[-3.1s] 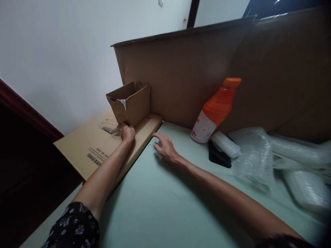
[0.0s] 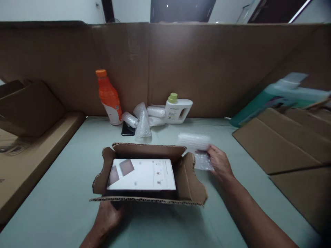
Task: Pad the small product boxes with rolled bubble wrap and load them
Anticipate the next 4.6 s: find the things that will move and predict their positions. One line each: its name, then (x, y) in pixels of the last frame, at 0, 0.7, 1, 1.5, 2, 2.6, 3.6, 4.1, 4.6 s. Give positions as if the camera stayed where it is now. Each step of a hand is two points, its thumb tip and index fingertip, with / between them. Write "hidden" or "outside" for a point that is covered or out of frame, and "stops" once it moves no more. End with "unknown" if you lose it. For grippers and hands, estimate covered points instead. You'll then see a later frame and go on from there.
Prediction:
open cardboard box with white product box inside: (147, 178) (157, 152) (156, 152) (164, 154) stops
narrow strip of bubble wrap: (198, 149) (204, 196) (203, 195) (189, 216) (159, 228) (165, 200) (153, 204) (144, 208) (146, 204)
left hand: (126, 197)/(123, 189) (136, 177)/(132, 166) (137, 171)/(133, 163) (170, 229)/(156, 195) (126, 223)/(133, 204) (110, 210)/(109, 196) (146, 214)/(142, 191) (108, 213)/(111, 203) (115, 213)/(121, 200)
right hand: (202, 143)/(195, 146) (216, 189)/(213, 178) (205, 176)/(195, 166) (193, 204)/(190, 204) (190, 235)/(189, 238) (202, 203)/(198, 193) (158, 214)/(157, 197) (166, 207)/(162, 200) (160, 209)/(157, 202)

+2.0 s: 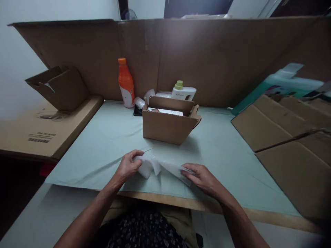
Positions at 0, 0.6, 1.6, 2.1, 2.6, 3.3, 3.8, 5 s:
open cardboard box with white product box inside: (169, 122) (169, 122) (169, 122) (169, 122) (169, 122) (166, 115) (164, 113) (164, 113)
narrow strip of bubble wrap: (161, 169) (167, 158) (158, 158) (151, 157) (153, 157) (157, 158) (153, 157) (159, 162)
left hand: (140, 161)/(144, 154) (129, 153)/(127, 148) (153, 162)/(151, 148) (128, 156)/(129, 152) (131, 160)/(135, 154) (148, 131)/(145, 113) (133, 156)/(135, 147) (137, 158)/(136, 153)
right hand: (182, 169)/(181, 174) (193, 156)/(192, 153) (161, 164)/(161, 156) (168, 158)/(165, 155) (163, 161)/(161, 158) (174, 130)/(179, 125) (173, 150)/(173, 147) (191, 161)/(194, 157)

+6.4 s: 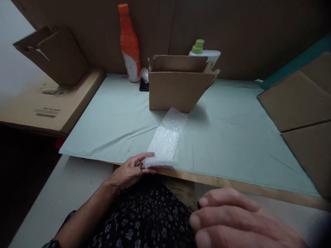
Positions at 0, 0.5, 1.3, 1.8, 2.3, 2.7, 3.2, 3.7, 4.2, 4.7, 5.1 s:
open cardboard box with white product box inside: (178, 84) (178, 84) (178, 84) (178, 84) (178, 84) (178, 84) (178, 84) (178, 84) (178, 84) (186, 81) (184, 81)
narrow strip of bubble wrap: (167, 139) (167, 143) (166, 142) (166, 142) (166, 144) (165, 147) (162, 146) (165, 145) (220, 109) (214, 72) (207, 75)
left hand: (149, 171)/(156, 156) (152, 161)/(156, 157) (154, 166)/(157, 149) (157, 149)/(159, 142) (160, 146)/(161, 137) (159, 150)/(160, 137) (160, 143)/(150, 134) (164, 141)/(159, 131) (168, 91)/(170, 66) (167, 84)/(171, 85) (167, 83)/(171, 84)
right hand: (203, 235)/(186, 231) (169, 167)/(169, 154) (170, 166)/(164, 161) (169, 163)/(167, 155) (169, 160)/(167, 149) (170, 150)/(168, 144) (172, 144)/(168, 142) (195, 145)/(191, 130) (227, 106)/(222, 104) (215, 64)/(214, 65) (206, 77)/(203, 79)

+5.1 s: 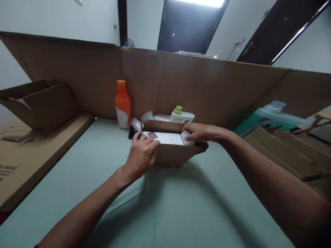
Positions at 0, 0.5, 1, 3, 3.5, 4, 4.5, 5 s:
open cardboard box with white product box inside: (170, 145) (169, 146) (167, 146) (121, 171) (52, 109) (56, 107) (53, 104) (64, 114)
narrow strip of bubble wrap: (187, 138) (186, 139) (186, 140) (124, 179) hidden hidden hidden hidden
left hand: (155, 146)/(158, 147) (153, 144)/(160, 139) (151, 153)/(139, 136) (121, 210)/(111, 182) (67, 140)/(60, 127) unknown
right hand: (186, 140)/(184, 140) (187, 139)/(189, 142) (181, 158)/(184, 144) (127, 205)/(127, 182) (75, 141)/(82, 119) (71, 133)/(79, 116) (76, 135)/(77, 123) (138, 191)/(135, 182)

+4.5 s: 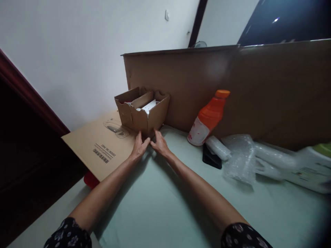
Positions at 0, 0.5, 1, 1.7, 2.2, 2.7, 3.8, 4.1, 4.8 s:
open cardboard box with white product box inside: (151, 114) (160, 126) stops
wide sheet of bubble wrap: (241, 158) (241, 158) (241, 158) (241, 158) (241, 158) (246, 159) outside outside outside
left hand: (150, 140)/(143, 131) outside/(204, 228) outside outside outside/(245, 239) (259, 175)/(254, 174) unknown
right hand: (150, 142)/(152, 130) outside/(224, 247) unknown

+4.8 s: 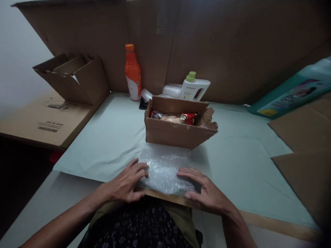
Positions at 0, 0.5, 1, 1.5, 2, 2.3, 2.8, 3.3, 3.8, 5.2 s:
open cardboard box with red snack bag inside: (177, 124) (179, 121) (176, 106) stops
wide sheet of bubble wrap: (164, 169) (164, 176) (164, 176) (163, 174) (162, 175) (164, 167) (165, 164) (161, 164) (164, 161) (161, 160)
left hand: (143, 190)/(149, 179) (158, 132)/(155, 119) (153, 144)/(154, 131) (154, 191)/(160, 168) (142, 196)/(151, 179) (144, 169)/(145, 171) (143, 159)/(143, 156) (138, 160)/(139, 161) (143, 163)/(140, 149) (155, 170)/(153, 183)
right hand: (186, 188)/(180, 174) (185, 139)/(188, 134) (189, 140)/(189, 133) (191, 194)/(191, 175) (187, 191)/(182, 187) (183, 178)/(185, 167) (180, 161)/(187, 151) (178, 160)/(180, 153) (185, 149)/(184, 145) (171, 181)/(160, 165)

